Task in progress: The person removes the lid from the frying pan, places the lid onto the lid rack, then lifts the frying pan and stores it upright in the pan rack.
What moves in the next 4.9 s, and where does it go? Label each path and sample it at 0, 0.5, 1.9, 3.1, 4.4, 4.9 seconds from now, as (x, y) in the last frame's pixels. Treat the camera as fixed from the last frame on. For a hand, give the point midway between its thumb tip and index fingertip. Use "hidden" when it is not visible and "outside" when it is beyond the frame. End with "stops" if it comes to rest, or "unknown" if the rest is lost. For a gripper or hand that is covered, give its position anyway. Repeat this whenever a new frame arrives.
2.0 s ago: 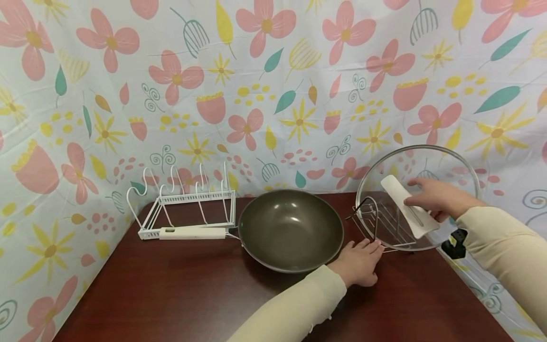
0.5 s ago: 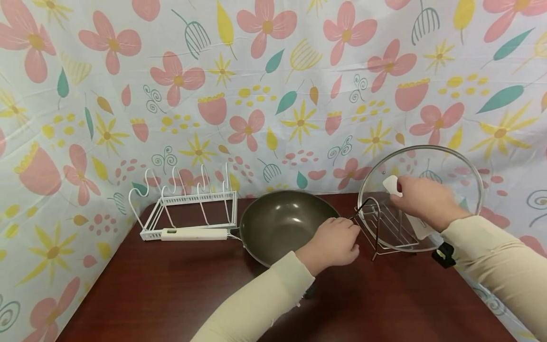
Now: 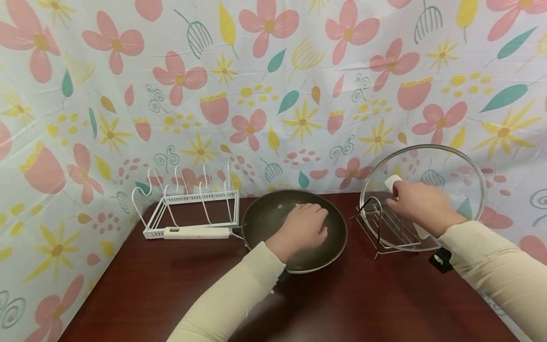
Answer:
frying pan with white handle: (294, 231) (294, 231) (294, 231) (294, 231) (294, 221) (295, 215)
left hand: (333, 223) (295, 212) (232, 223) (233, 233) (238, 231) (240, 227)
right hand: (401, 201) (397, 204) (369, 208) (352, 227) (351, 213) (349, 208)

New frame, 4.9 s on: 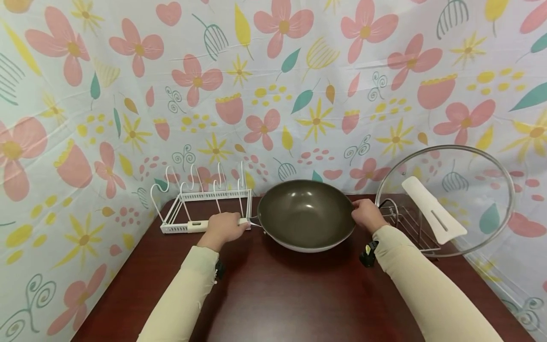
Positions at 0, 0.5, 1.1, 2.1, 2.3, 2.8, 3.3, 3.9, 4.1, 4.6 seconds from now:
left hand: (252, 225) (249, 225) (223, 229) (228, 236) (232, 239) (237, 241) (240, 246) (243, 247) (244, 248) (250, 247)
right hand: (363, 210) (363, 208) (363, 207) (358, 201) stops

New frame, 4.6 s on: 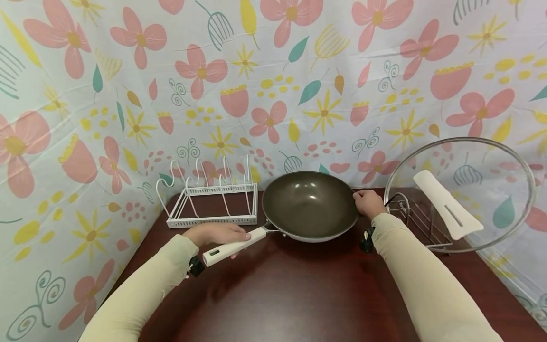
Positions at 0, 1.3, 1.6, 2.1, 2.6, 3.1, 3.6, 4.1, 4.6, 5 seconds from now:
left hand: (257, 243) (275, 239) (282, 243) (289, 248) (295, 250) (300, 251) (306, 249) (309, 250) (315, 253) (315, 252)
right hand: (364, 196) (364, 197) (365, 198) (366, 202) (367, 211) (364, 218) (362, 221) (355, 227) (356, 230) (355, 232)

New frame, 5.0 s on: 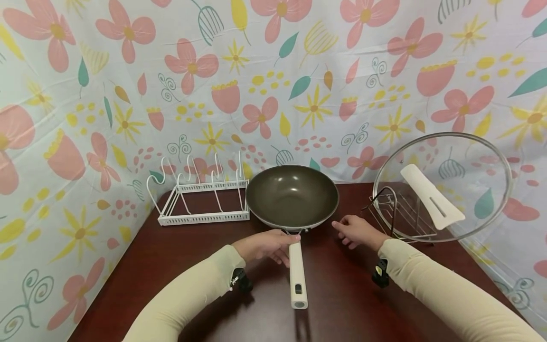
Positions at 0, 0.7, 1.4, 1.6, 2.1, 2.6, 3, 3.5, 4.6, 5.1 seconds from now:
left hand: (307, 245) (306, 244) (310, 237) (311, 236) (311, 232) (309, 230) (311, 231) (313, 232) stops
right hand: (345, 226) (337, 231) (331, 239) (330, 241) (331, 245) (330, 246) (325, 249) (318, 256) (304, 269) (307, 274)

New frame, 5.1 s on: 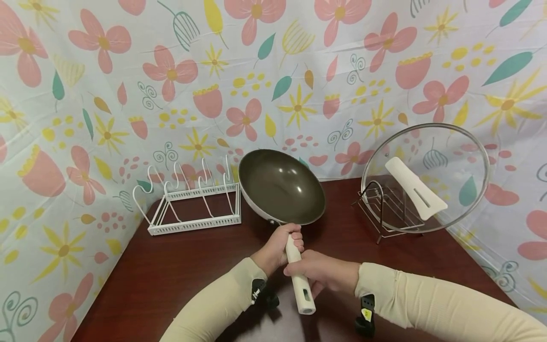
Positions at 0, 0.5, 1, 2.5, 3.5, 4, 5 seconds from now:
frying pan with white handle: (282, 188) (279, 177) (267, 162) (219, 120) (195, 115) (190, 122) (197, 138)
left hand: (306, 230) (305, 226) (297, 216) (260, 190) (236, 188) (231, 191) (232, 202)
right hand: (297, 274) (295, 273) (290, 268) (251, 241) (231, 239) (227, 239) (227, 247)

